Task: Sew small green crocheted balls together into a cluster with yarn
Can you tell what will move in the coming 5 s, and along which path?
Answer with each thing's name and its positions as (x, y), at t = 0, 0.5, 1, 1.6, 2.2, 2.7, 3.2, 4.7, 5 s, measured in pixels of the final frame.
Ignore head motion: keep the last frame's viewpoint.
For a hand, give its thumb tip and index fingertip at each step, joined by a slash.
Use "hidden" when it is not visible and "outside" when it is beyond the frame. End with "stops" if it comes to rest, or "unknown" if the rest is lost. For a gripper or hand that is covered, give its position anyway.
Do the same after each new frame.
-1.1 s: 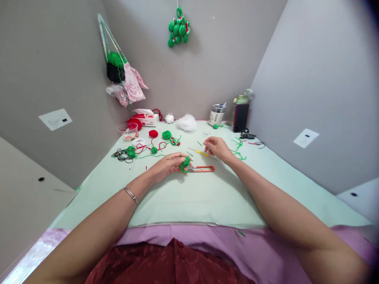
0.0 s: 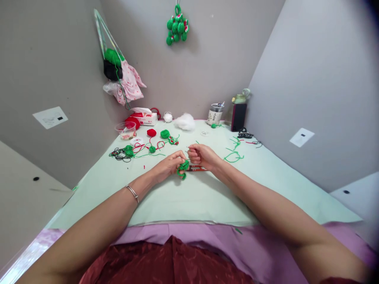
green crocheted ball cluster with loop: (184, 168) (178, 157) (176, 152) (177, 152) (181, 157) (177, 152) (181, 155) (179, 152) (178, 152)
orange thread snips: (197, 168) (197, 168) (197, 168) (196, 147) (191, 155) (196, 172) stops
left hand: (187, 161)/(185, 161) (178, 150)/(182, 150) (178, 152)/(180, 143) (179, 156)/(181, 142) (183, 162)/(187, 147) (177, 147)/(180, 145) (182, 153)/(177, 152) (179, 155)/(174, 148) (178, 156)/(171, 148)
right hand: (188, 148)/(197, 152) (197, 142)/(196, 149) (195, 161)/(194, 159) (194, 146)/(188, 153) (185, 154)/(189, 163) (186, 157)/(186, 156) (183, 160)/(182, 153) (185, 153)/(186, 155) (184, 152)/(182, 156)

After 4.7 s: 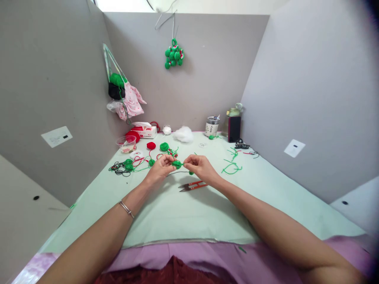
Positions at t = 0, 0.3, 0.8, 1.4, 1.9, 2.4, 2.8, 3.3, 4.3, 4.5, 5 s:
green crocheted ball cluster with loop: (178, 165) (177, 165) (180, 166) (186, 175) (183, 177) stops
green crocheted ball with yarn tail: (152, 163) (152, 163) (152, 163) (152, 163) (152, 163) (152, 161) (173, 156) (162, 161) (176, 188) (172, 186) (173, 184)
left hand: (178, 168)/(173, 161) (177, 170)/(170, 161) (177, 171)/(170, 162) (176, 178)/(176, 171) (144, 146)/(143, 142) (154, 164)/(154, 159) (172, 155)/(176, 152) (164, 155)/(165, 154) (182, 169)/(186, 172) (181, 166)/(187, 169) (182, 165)/(186, 163)
right hand: (184, 166)/(185, 168) (183, 165)/(181, 169) (183, 168)/(182, 171) (186, 170)/(186, 173) (206, 161)/(203, 163) (200, 159)/(196, 157) (193, 155)/(193, 159) (191, 160)/(193, 164) (190, 160)/(190, 164) (184, 169)/(185, 174) (189, 157)/(189, 158)

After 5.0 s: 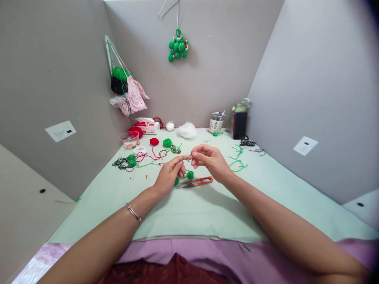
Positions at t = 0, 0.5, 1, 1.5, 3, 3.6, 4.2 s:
thin sewing needle: (189, 156) hidden hidden hidden (186, 161) (184, 164) (184, 159)
left hand: (186, 161)/(190, 160) (184, 164)/(188, 153) (183, 165)/(188, 154) (183, 167)/(189, 158) (182, 164)/(188, 163) (183, 162)/(181, 165) (179, 163)/(174, 164)
right hand: (193, 154)/(192, 154) (190, 160)/(186, 161) (189, 162)/(187, 166) (188, 163)/(187, 167) (188, 163)/(188, 167) (186, 165)/(186, 168) (188, 162)/(188, 165)

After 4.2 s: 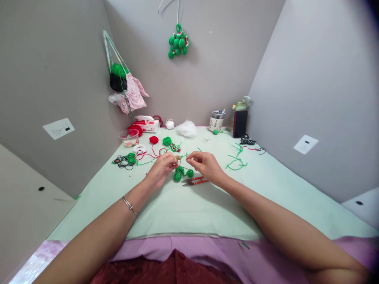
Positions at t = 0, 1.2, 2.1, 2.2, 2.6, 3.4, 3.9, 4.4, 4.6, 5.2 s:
green crocheted ball cluster with loop: (185, 172) (185, 172) (185, 171) (183, 168) (179, 160) (176, 162) (176, 170) (177, 173) (183, 169) (178, 168)
green crocheted ball with yarn tail: (177, 177) (189, 178) (200, 162) (197, 162) (186, 165) (183, 164) (188, 162) (194, 175) (190, 182) (194, 174)
thin sewing needle: (184, 157) (199, 149) (191, 156) (191, 157) (186, 161) hidden hidden hidden hidden (187, 155)
left hand: (179, 161)/(174, 162) (188, 168)/(189, 167) (186, 167)/(182, 169) (185, 163)/(181, 166) (182, 158)/(176, 160) (181, 157)/(172, 158) (185, 161)/(188, 159) (184, 164)/(188, 162) (186, 160)/(190, 158) (187, 163)/(186, 154)
right hand: (188, 161)/(188, 163) (198, 150)/(202, 152) (192, 154)/(196, 157) (191, 157)/(193, 158) (187, 162)/(191, 163) (183, 166)/(189, 164) (188, 162)/(193, 160) (193, 160)/(193, 164) (188, 168)/(186, 174) (190, 155)/(192, 157)

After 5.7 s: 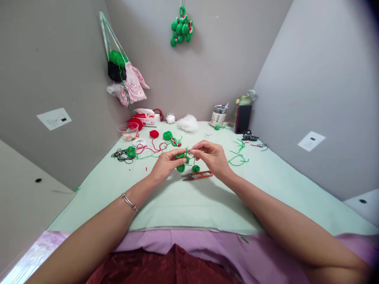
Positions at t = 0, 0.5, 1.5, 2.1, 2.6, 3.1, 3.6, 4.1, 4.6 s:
green crocheted ball cluster with loop: (181, 163) (183, 164) (183, 165) (185, 161) (185, 160) (182, 160) (187, 160) (184, 159) (182, 153)
green crocheted ball with yarn tail: (195, 169) (196, 169) (195, 169) (196, 169) (195, 169) (191, 155) (193, 157) (189, 156) (178, 162)
thin sewing needle: (188, 150) (189, 151) hidden hidden hidden (208, 131) (208, 136) hidden hidden
left hand: (188, 160)/(189, 150) (190, 162)/(190, 152) (192, 164)/(193, 156) (190, 162)/(191, 150) (189, 160)/(189, 147) (188, 161)/(190, 148) (192, 165)/(195, 152) (190, 160)/(189, 151) (181, 147)/(184, 154)
right hand: (190, 151)/(193, 152) (190, 151)/(193, 154) (190, 155)/(189, 159) (190, 157)/(186, 153) (191, 156)/(191, 156) (207, 137)/(209, 137) (205, 141)/(209, 142) (201, 142)/(200, 140) (195, 149)/(194, 149)

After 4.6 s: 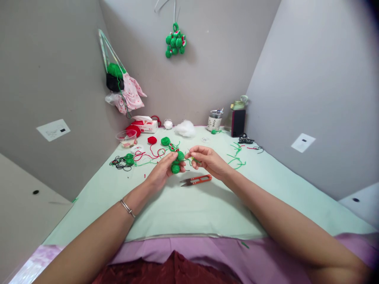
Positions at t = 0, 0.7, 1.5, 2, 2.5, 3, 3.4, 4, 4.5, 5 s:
green crocheted ball cluster with loop: (179, 159) (176, 161) (175, 161) (176, 160) (178, 160) (180, 161) (180, 161) (182, 163) (185, 169) (187, 176)
green crocheted ball with yarn tail: (175, 168) (175, 179) (176, 179) (177, 177) (180, 174) (182, 177) (182, 174) (184, 174) (190, 177) (192, 181)
thin sewing needle: hidden (188, 152) (184, 159) (183, 158) (184, 158) (184, 158) (185, 158) hidden hidden hidden
left hand: (178, 153)/(182, 160) (179, 154)/(181, 159) (175, 151)/(176, 156) (178, 153)/(179, 152) (180, 157)/(180, 150) (180, 156)/(181, 152) (181, 157)/(181, 152) (184, 160)/(183, 155) (187, 164)/(189, 164) (192, 171)/(190, 171)
right hand: (191, 154)/(191, 154) (191, 154)/(189, 153) (187, 162)/(187, 164) (186, 160)/(187, 163) (186, 161)/(185, 162) (185, 161)/(186, 162) (187, 160)/(185, 161) (185, 163)/(187, 161) (186, 162)/(186, 162) (201, 141)/(209, 146)

